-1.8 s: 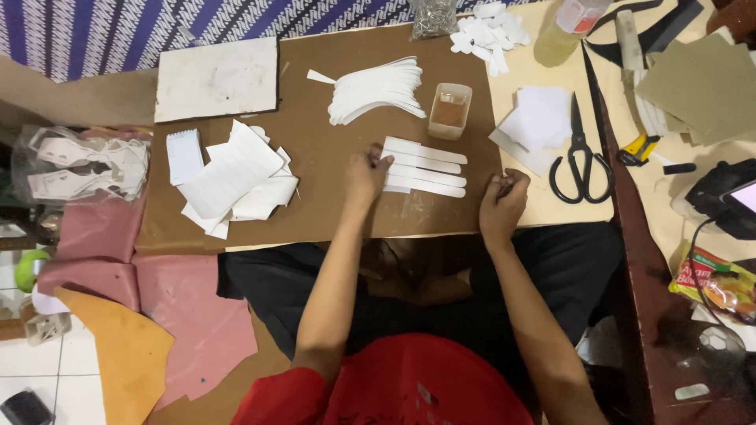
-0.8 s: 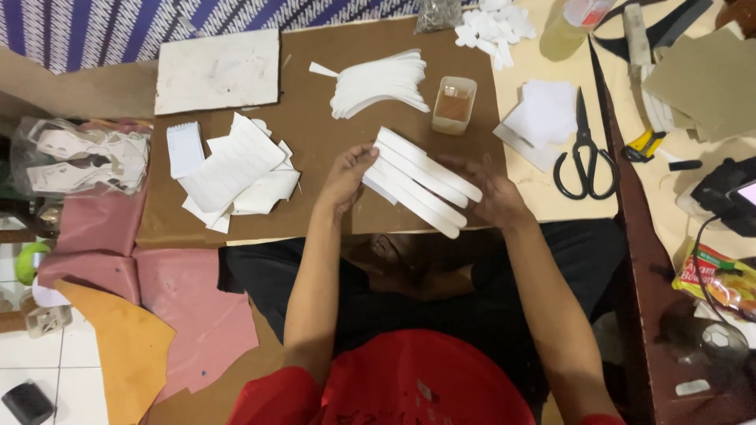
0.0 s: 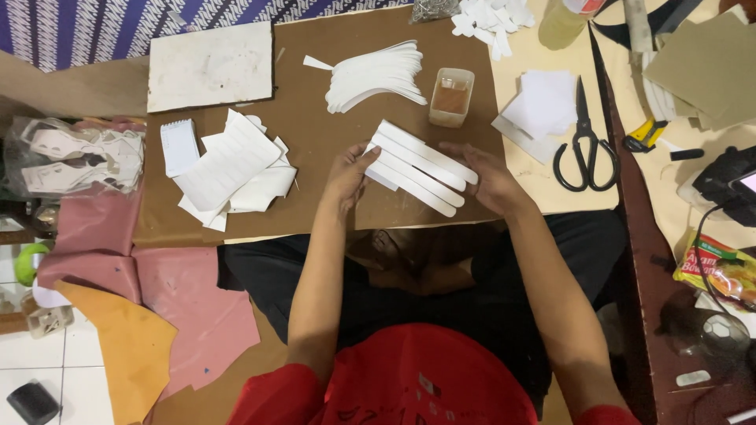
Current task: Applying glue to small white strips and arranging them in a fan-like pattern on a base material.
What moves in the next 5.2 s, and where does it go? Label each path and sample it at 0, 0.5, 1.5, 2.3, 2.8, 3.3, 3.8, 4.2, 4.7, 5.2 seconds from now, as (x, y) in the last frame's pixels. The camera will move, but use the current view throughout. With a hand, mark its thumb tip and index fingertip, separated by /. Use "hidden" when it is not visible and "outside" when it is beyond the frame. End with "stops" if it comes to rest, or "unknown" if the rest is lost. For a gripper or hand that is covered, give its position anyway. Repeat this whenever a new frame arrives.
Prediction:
white strips glued on a paper base: (417, 169) (411, 171) (405, 173) stops
white rounded strip: (419, 162) (412, 166) (403, 155) (365, 150) (292, 121) (358, 10) (357, 43) (347, 40) stops
white rounded strip: hidden hidden hidden hidden hidden hidden hidden hidden (380, 98) (406, 153)
left hand: (379, 150)/(376, 147) (377, 171)/(367, 154) (415, 166)/(412, 168) (354, 149)/(356, 154) (277, 118)/(279, 126) (336, 20)/(346, 18) (318, 39)/(319, 40) (375, 90)/(373, 85) (372, 95)/(367, 96) (396, 151)/(403, 146)
right hand: (467, 143)/(444, 144) (461, 165)/(470, 151) (423, 146)/(434, 137) (401, 184)/(416, 153) (402, 184)/(416, 156) (411, 177)/(422, 146) (411, 170)/(424, 139) (418, 172)/(426, 147) (430, 170)/(434, 149) (417, 167)/(426, 130)

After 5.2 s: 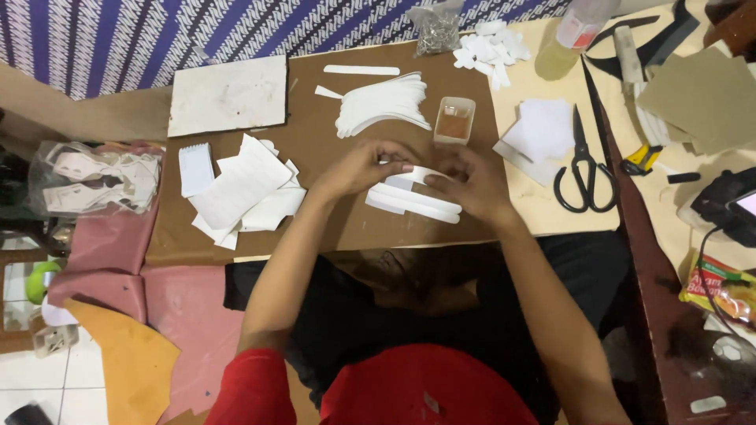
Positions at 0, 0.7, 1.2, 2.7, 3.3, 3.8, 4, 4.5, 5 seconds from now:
white rounded strip: (418, 171) (418, 178) (406, 180) stops
left hand: (409, 168)/(415, 164) (379, 174)/(382, 168) (369, 174)/(366, 170) (364, 177)/(360, 178) (372, 178)/(361, 179) stops
right hand: (428, 184)/(437, 150) (447, 190)/(445, 179) (432, 188)/(432, 180) (426, 190)/(426, 185) (430, 191)/(430, 185) (429, 192)/(435, 188) (429, 189)/(440, 181) (382, 176)/(398, 167) (408, 186)/(429, 177)

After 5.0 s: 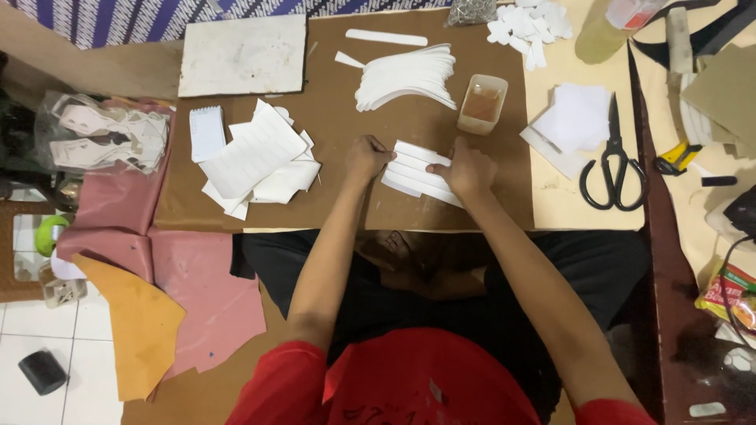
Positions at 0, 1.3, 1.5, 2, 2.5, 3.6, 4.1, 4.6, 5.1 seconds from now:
white strips glued on a paper base: (426, 175) (439, 171) (445, 169) (418, 132) (425, 172) stops
white rounded strip: (430, 168) (444, 170) (450, 167) (418, 127) (428, 163) stops
white paper square: (582, 113) (582, 113) (582, 113) (582, 113) (582, 113) (582, 113) (598, 110) (479, 177) (483, 187)
left hand: (392, 157)/(382, 155) (408, 155)/(396, 156) (414, 152)/(403, 153) (439, 177)/(435, 176) (423, 205)/(403, 190) (441, 216)/(448, 188) (443, 198)/(447, 182) (478, 166)/(466, 162) (484, 179)/(468, 159)
right hand: (432, 168)/(454, 160) (523, 173)/(531, 171) (519, 177)/(527, 173) (517, 180)/(526, 175) (446, 198)/(459, 185) (551, 155)/(582, 123) (618, 130)/(634, 103) (493, 189)/(524, 176) (490, 190)/(507, 178)

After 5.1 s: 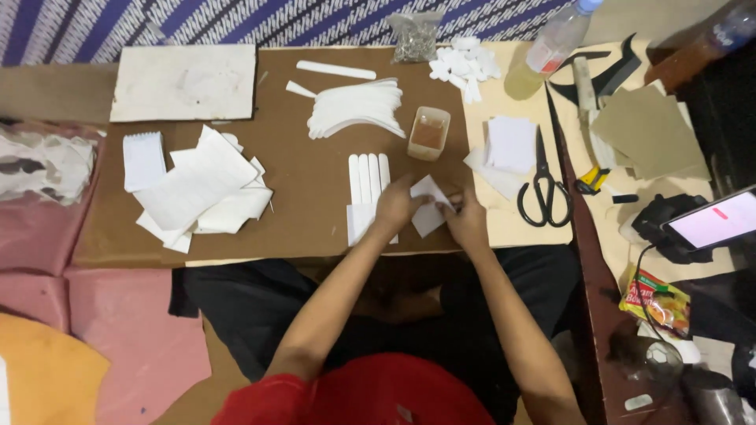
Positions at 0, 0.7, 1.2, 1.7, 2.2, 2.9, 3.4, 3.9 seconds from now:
small plastic glue tub: (429, 133) (429, 133) (439, 116) (447, 125) (456, 126) stops
left hand: (430, 198)/(414, 179) (424, 191)/(408, 184) (430, 190)/(418, 180) (431, 187)/(420, 176) (456, 220)/(443, 176) (448, 226)/(446, 182) (441, 217)/(443, 185) (442, 220)/(445, 187)
right hand: (437, 208)/(451, 196) (434, 169)/(457, 109) (436, 152)/(454, 89) (426, 145)/(469, 102) (441, 141)/(460, 126) (446, 129)/(453, 126) (465, 139)/(473, 145) (470, 197)/(455, 184)

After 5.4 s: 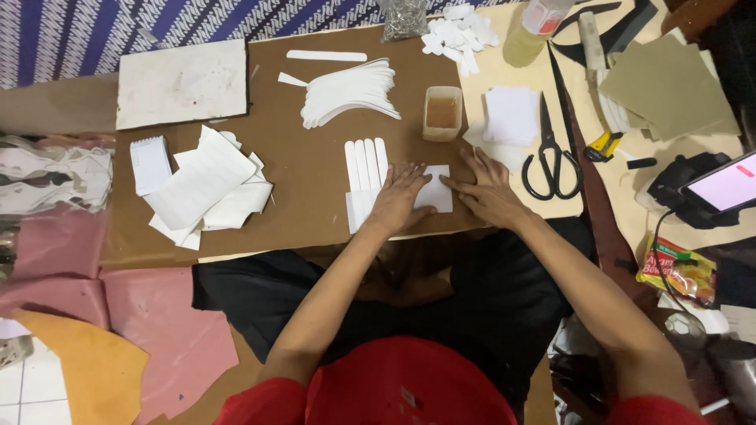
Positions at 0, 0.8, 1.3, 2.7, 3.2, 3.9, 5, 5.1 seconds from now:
left hand: (432, 210)/(430, 177) (430, 204)/(432, 176) (430, 205)/(430, 177) (428, 204)/(430, 176) (427, 205)/(428, 179) (428, 202)/(423, 187) (412, 198)/(414, 173) (413, 199)/(413, 174)
right hand: (461, 194)/(442, 182) (461, 225)/(450, 209) (450, 187)/(446, 170) (464, 215)/(454, 201) (464, 209)/(462, 197) (430, 111)/(445, 106) (437, 179)/(427, 166) (437, 177)/(428, 165)

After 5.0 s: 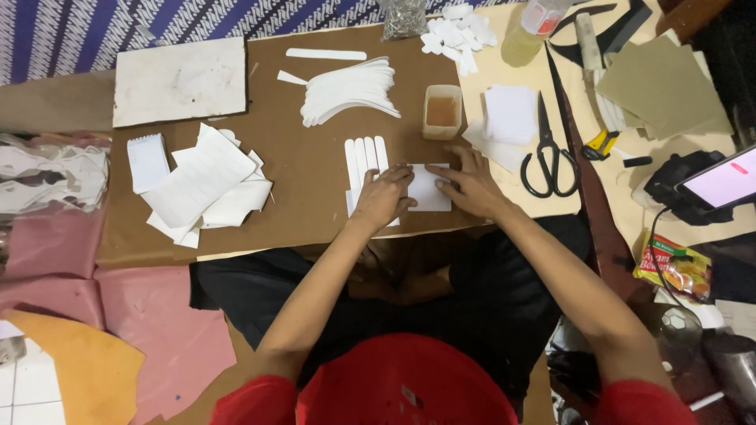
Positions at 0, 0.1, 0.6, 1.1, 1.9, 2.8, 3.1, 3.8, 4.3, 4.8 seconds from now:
left hand: (413, 202)/(414, 177) (414, 203)/(414, 178) (412, 204)/(414, 177) (414, 204)/(414, 176) (412, 205)/(414, 177) (414, 205)/(414, 177) (412, 207)/(412, 178) (412, 208)/(410, 180) (405, 215)/(403, 208) (400, 216)/(401, 210)
right hand: (438, 183)/(428, 169) (438, 181)/(428, 169) (442, 218)/(429, 206) (440, 224)/(429, 211) (436, 183)/(427, 172) (443, 133)/(452, 116) (427, 117)/(440, 108) (444, 141)/(453, 131) (424, 184)/(412, 173) (423, 191)/(411, 184)

